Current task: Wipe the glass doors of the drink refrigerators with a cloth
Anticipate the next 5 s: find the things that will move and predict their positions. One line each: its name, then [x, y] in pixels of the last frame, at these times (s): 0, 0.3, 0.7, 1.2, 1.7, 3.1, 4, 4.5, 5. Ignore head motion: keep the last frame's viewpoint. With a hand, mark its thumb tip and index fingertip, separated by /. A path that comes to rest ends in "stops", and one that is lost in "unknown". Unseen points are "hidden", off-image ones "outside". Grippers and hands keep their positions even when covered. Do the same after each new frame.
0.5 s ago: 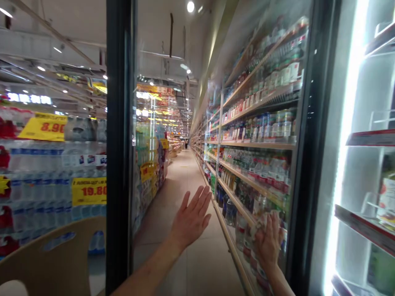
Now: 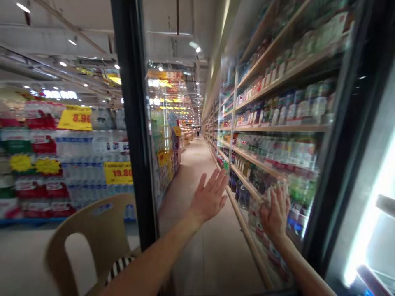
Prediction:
small white cloth: [272, 195] [291, 175] [294, 158] [267, 148] [297, 126] [236, 111] [168, 73] [218, 148] [240, 113]
left hand: [226, 195]/[228, 176] [226, 197]/[229, 177] [226, 196]/[228, 177] [226, 194]/[227, 177] [226, 194]/[228, 176] [228, 122]/[241, 110] [184, 116]/[188, 97] [209, 163]/[224, 152] [238, 134]/[252, 117]
right hand: [267, 203]/[273, 188] [292, 183]/[302, 168] [295, 164]/[310, 149] [268, 158]/[265, 143] [292, 126]/[300, 110] [260, 142]/[268, 122] [260, 141]/[270, 122] [261, 142]/[269, 123] [281, 149]/[289, 129]

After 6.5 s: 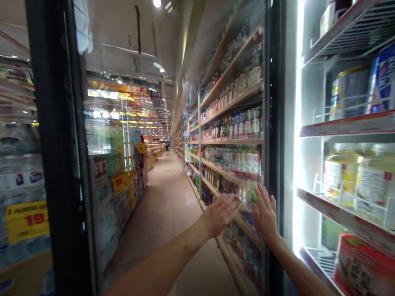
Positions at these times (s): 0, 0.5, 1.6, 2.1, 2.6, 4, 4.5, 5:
small white cloth: [233, 201] [219, 186] [182, 195] [167, 235] [192, 184] [250, 190] [248, 185] [236, 168]
left hand: [232, 209]/[241, 200] [214, 216]/[224, 203] [174, 220]/[187, 207] [155, 251]/[170, 237] [186, 217]/[198, 203] [179, 217]/[175, 193] [180, 215]/[176, 193] [180, 212]/[178, 190]
right hand: [254, 201]/[256, 186] [240, 208]/[242, 192] [210, 216]/[208, 200] [206, 217]/[204, 201] [226, 220]/[228, 204] [245, 191]/[251, 177] [239, 190]/[249, 176] [229, 179]/[234, 164]

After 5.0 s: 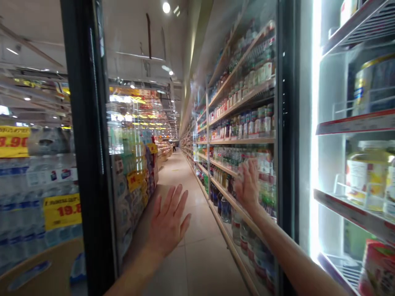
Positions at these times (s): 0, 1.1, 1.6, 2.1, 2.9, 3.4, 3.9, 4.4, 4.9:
small white cloth: [246, 169] [222, 150] [211, 140] [217, 124] [205, 101] [224, 118] [227, 133] [231, 146] [220, 156]
left hand: [191, 211]/[189, 189] [192, 185]/[188, 165] [175, 153]/[171, 132] [166, 133]/[159, 113] [148, 138]/[144, 115] [163, 142]/[160, 121] [189, 155]/[185, 135] [198, 172]/[196, 152] [200, 176]/[198, 156]
right hand: [239, 180]/[244, 164] [220, 169]/[214, 154] [214, 156]/[207, 141] [216, 137]/[211, 122] [197, 118]/[194, 99] [217, 128]/[219, 108] [222, 146]/[221, 128] [226, 159]/[227, 142] [218, 173]/[214, 158]

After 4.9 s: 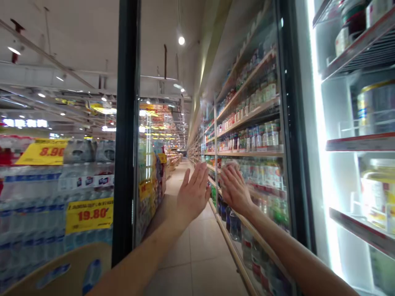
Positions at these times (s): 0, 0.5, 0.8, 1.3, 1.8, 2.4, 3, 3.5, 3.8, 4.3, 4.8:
small white cloth: [229, 170] [217, 188] [247, 178] [238, 179] [183, 162] [157, 206] [242, 172] [245, 197] [254, 198] [255, 204] [261, 211]
left hand: [211, 188]/[209, 170] [211, 196]/[210, 178] [207, 202]/[207, 183] [193, 204]/[191, 184] [152, 188]/[149, 167] [139, 184]/[132, 161] [198, 210]/[199, 191] [202, 216]/[202, 196] [206, 226]/[201, 202] [205, 231]/[201, 208] [210, 241]/[205, 215]
right hand: [227, 187]/[224, 172] [223, 200]/[216, 187] [239, 189]/[243, 173] [233, 194]/[237, 178] [181, 183]/[170, 169] [162, 227]/[147, 220] [231, 189]/[232, 174] [241, 205]/[245, 190] [247, 205]/[250, 191] [250, 212]/[256, 197] [255, 216]/[261, 202]

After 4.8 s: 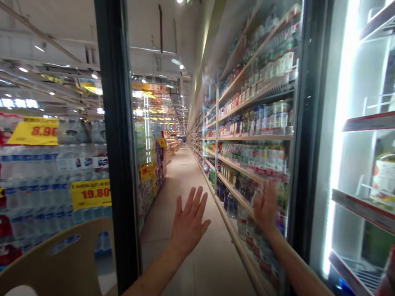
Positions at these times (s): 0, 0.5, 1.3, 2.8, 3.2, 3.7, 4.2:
small white cloth: [264, 191] [263, 194] [288, 172] [273, 129] [272, 119] [253, 104] [248, 111]
left hand: [212, 217]/[207, 193] [212, 217]/[207, 194] [217, 187]/[213, 164] [220, 155]/[213, 132] [202, 140]/[192, 117] [180, 131]/[168, 110] [178, 135]/[168, 114]
right hand: [257, 196]/[265, 182] [259, 202]/[268, 188] [278, 176]/[286, 162] [264, 135]/[269, 118] [260, 124]/[265, 108] [239, 112]/[242, 94] [240, 121]/[241, 104]

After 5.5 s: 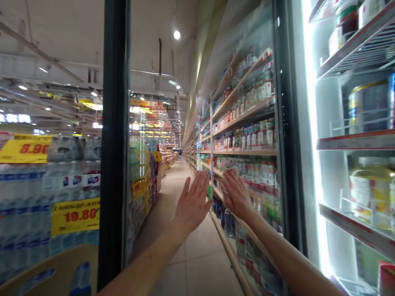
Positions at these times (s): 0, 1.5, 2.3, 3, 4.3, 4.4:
small white cloth: [229, 176] [244, 208] [194, 215] [187, 234] [205, 246] [205, 198]
left hand: [212, 198]/[210, 177] [196, 238]/[195, 216] [198, 249]/[204, 230] [177, 249]/[188, 234] [198, 254]/[210, 244] [201, 226]/[212, 214]
right hand: [228, 192]/[223, 179] [237, 218]/[239, 203] unknown

